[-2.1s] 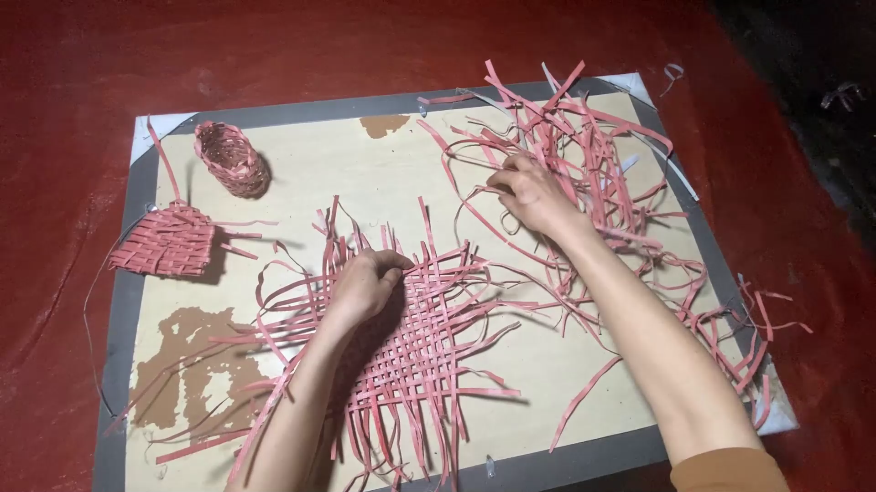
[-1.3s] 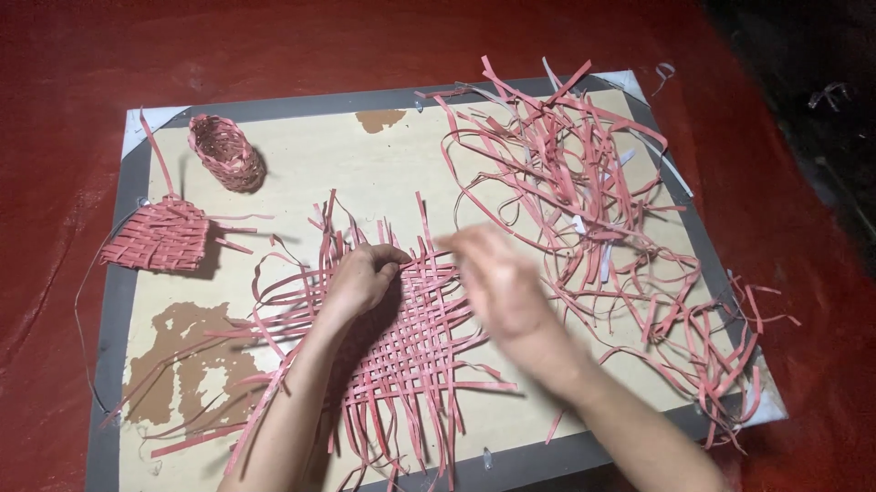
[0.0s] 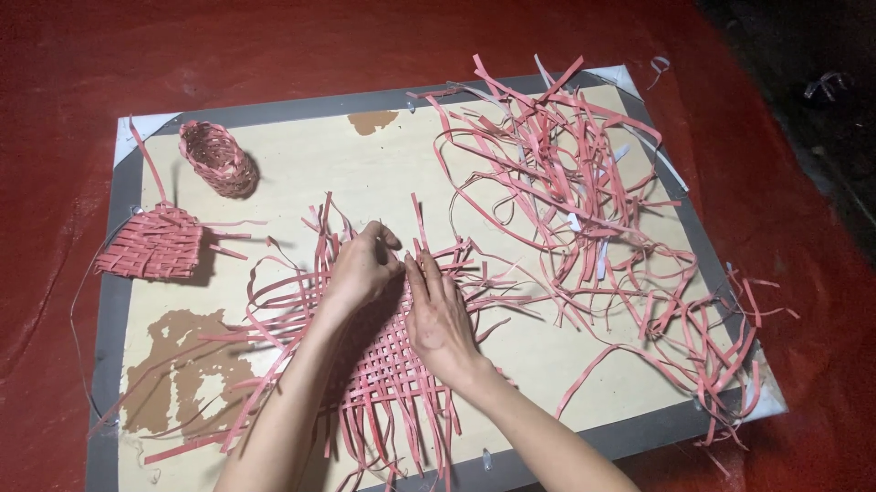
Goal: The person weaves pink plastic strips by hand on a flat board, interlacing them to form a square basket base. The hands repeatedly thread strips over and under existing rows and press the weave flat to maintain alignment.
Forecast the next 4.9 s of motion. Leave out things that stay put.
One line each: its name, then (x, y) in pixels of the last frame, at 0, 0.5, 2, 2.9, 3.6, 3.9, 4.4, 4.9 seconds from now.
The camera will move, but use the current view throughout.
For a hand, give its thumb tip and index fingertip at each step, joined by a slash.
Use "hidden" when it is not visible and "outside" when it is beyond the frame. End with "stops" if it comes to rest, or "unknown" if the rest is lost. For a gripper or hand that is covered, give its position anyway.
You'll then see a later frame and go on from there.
single pink plastic strip: hidden hidden (392, 261) (412, 248) (376, 306) (374, 312) (346, 277) (320, 272)
left hand: (398, 270)/(396, 250) (400, 272)/(393, 249) (359, 253)/(364, 257) (397, 249)/(397, 252) (387, 244)/(378, 231) (391, 237)/(384, 238) (389, 256)/(395, 243) (395, 300)/(414, 266)
right hand: (420, 311)/(410, 259) (427, 305)/(406, 255) (432, 299)/(409, 256) (408, 264)/(402, 259) (425, 254)/(413, 264) (424, 255)/(412, 264) (416, 258)/(407, 264) (414, 269)/(400, 260)

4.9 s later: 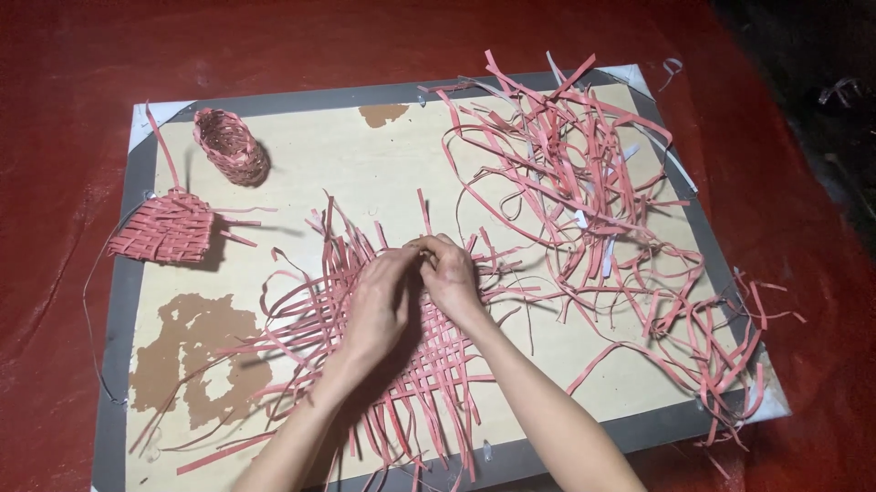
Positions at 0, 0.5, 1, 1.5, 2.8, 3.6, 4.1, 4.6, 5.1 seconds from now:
single pink plastic strip: (330, 259) (304, 253) (291, 288) (291, 264) (298, 279) (300, 274) (299, 277) (309, 278) (317, 276)
left hand: (403, 289)/(422, 255) (370, 269)/(377, 237) (373, 274)/(369, 276) (365, 259)/(368, 266) (369, 258)/(365, 238) (362, 242)/(360, 239) (381, 262)/(387, 255) (377, 281)/(398, 248) (381, 284)/(374, 292)
right hand: (422, 260)/(409, 251) (406, 256)/(405, 256) (406, 258)/(404, 250) (404, 266)/(391, 256) (392, 254)/(389, 251) (394, 254)/(388, 253) (385, 258)/(384, 252) (401, 274)/(382, 262) (383, 257)/(382, 260)

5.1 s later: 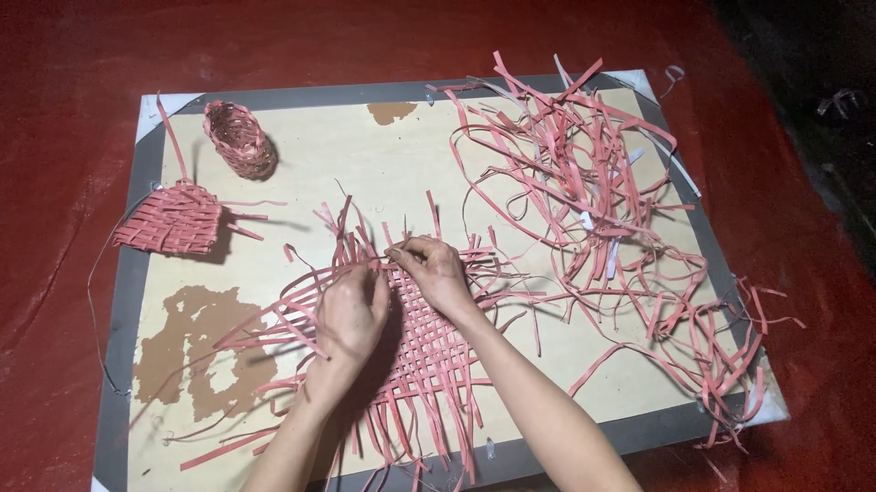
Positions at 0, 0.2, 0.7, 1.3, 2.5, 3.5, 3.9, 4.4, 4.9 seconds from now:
single pink plastic strip: (326, 271) (310, 275) (374, 323) (319, 277) (353, 271) (309, 276) (331, 315) (370, 271) (377, 254)
left hand: (389, 280)/(382, 288) (377, 270)/(363, 261) (382, 282)/(385, 265) (391, 269)/(386, 272) (352, 296)/(346, 270) (359, 294)/(351, 282) (359, 275)/(361, 269) (364, 270)/(346, 231) (373, 252)/(377, 245)
right hand: (392, 254)/(391, 256) (392, 252)/(394, 259) (394, 252)/(399, 262) (392, 252)/(398, 262) (381, 272)/(379, 265) (378, 266)/(379, 261) (380, 268)/(380, 261) (373, 273)/(374, 264) (380, 271)/(381, 263)

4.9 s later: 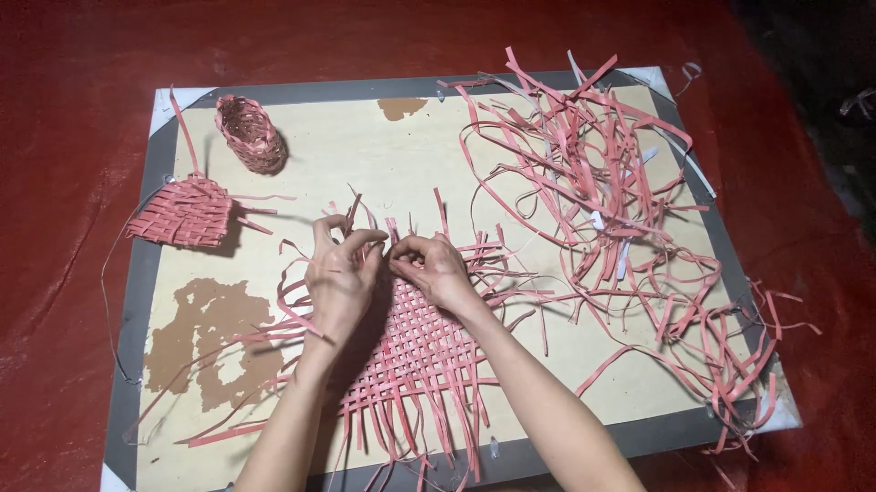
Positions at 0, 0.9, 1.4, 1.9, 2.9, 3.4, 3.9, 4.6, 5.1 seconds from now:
single pink plastic strip: (383, 251) (356, 298) (341, 295) (330, 218) (313, 226) (319, 246) (332, 255) (302, 257) (297, 269)
left hand: (379, 249)/(384, 242) (379, 237)/(371, 212) (377, 243)/(372, 239) (383, 270)/(383, 262) (364, 247)/(356, 239) (360, 261)/(357, 258) (362, 267)/(360, 264) (354, 259)/(354, 252) (354, 265)/(354, 261)
right hand: (386, 268)/(387, 260) (392, 270)/(384, 259) (388, 264)/(384, 258) (389, 257)/(389, 257) (383, 252)/(384, 261) (383, 252)/(387, 255) (374, 267)/(369, 249) (369, 262)/(370, 258) (369, 257)/(355, 251)

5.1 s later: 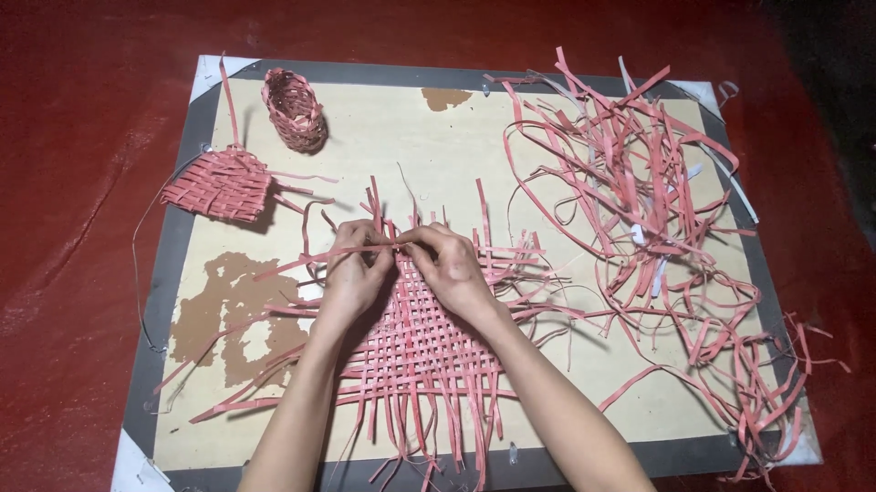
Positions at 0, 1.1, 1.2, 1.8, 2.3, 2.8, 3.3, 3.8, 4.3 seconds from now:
single pink plastic strip: (335, 253) (357, 215) (355, 218) (354, 213) (350, 223) (346, 230) (326, 244) (332, 250) (352, 261)
left hand: (390, 254)/(390, 250) (386, 257)/(392, 236) (387, 257)/(392, 242) (398, 255)/(394, 248) (385, 272)/(410, 247) (387, 229)/(375, 243) (373, 246)/(370, 245) (387, 260)/(380, 259) (387, 253)/(373, 232)
right hand: (409, 248)/(396, 241) (413, 245)/(409, 241) (414, 247)/(410, 243) (411, 239)/(407, 237) (411, 264)/(406, 247) (407, 262)/(409, 255) (408, 259)/(411, 254) (404, 260)/(397, 240) (396, 255)/(392, 247)

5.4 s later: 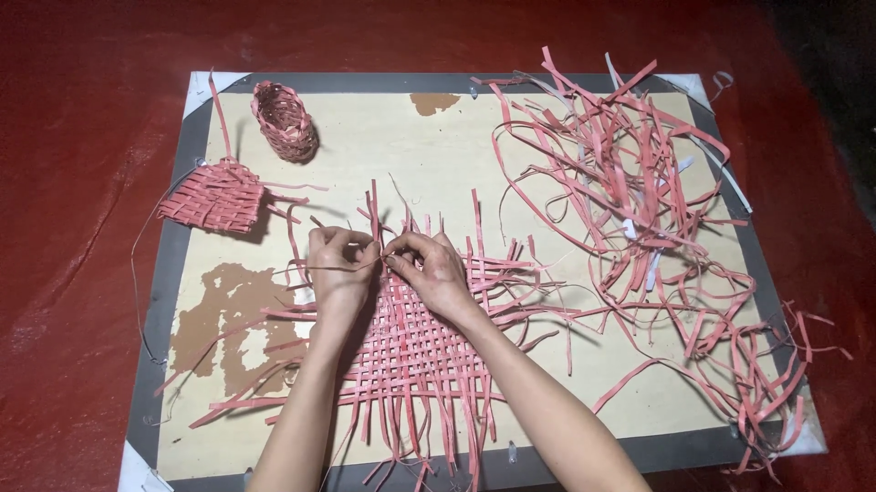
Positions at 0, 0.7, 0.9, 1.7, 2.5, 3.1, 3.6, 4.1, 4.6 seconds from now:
single pink plastic strip: (342, 269) (342, 273) (340, 275) (331, 242) (321, 237) (331, 288) (323, 275) (328, 272) (326, 266)
left hand: (374, 246)/(365, 242) (381, 244)/(379, 252) (373, 240)/(369, 235) (382, 284)/(385, 267) (365, 247)/(365, 233) (365, 261)/(374, 252) (353, 266)/(357, 229) (357, 248)/(361, 241) (333, 268)/(349, 267)
right hand: (387, 261)/(386, 254) (386, 261)/(386, 256) (384, 263)/(386, 256) (382, 251)/(379, 245) (381, 257)/(385, 248) (378, 260)/(388, 236) (378, 259)/(369, 251) stops

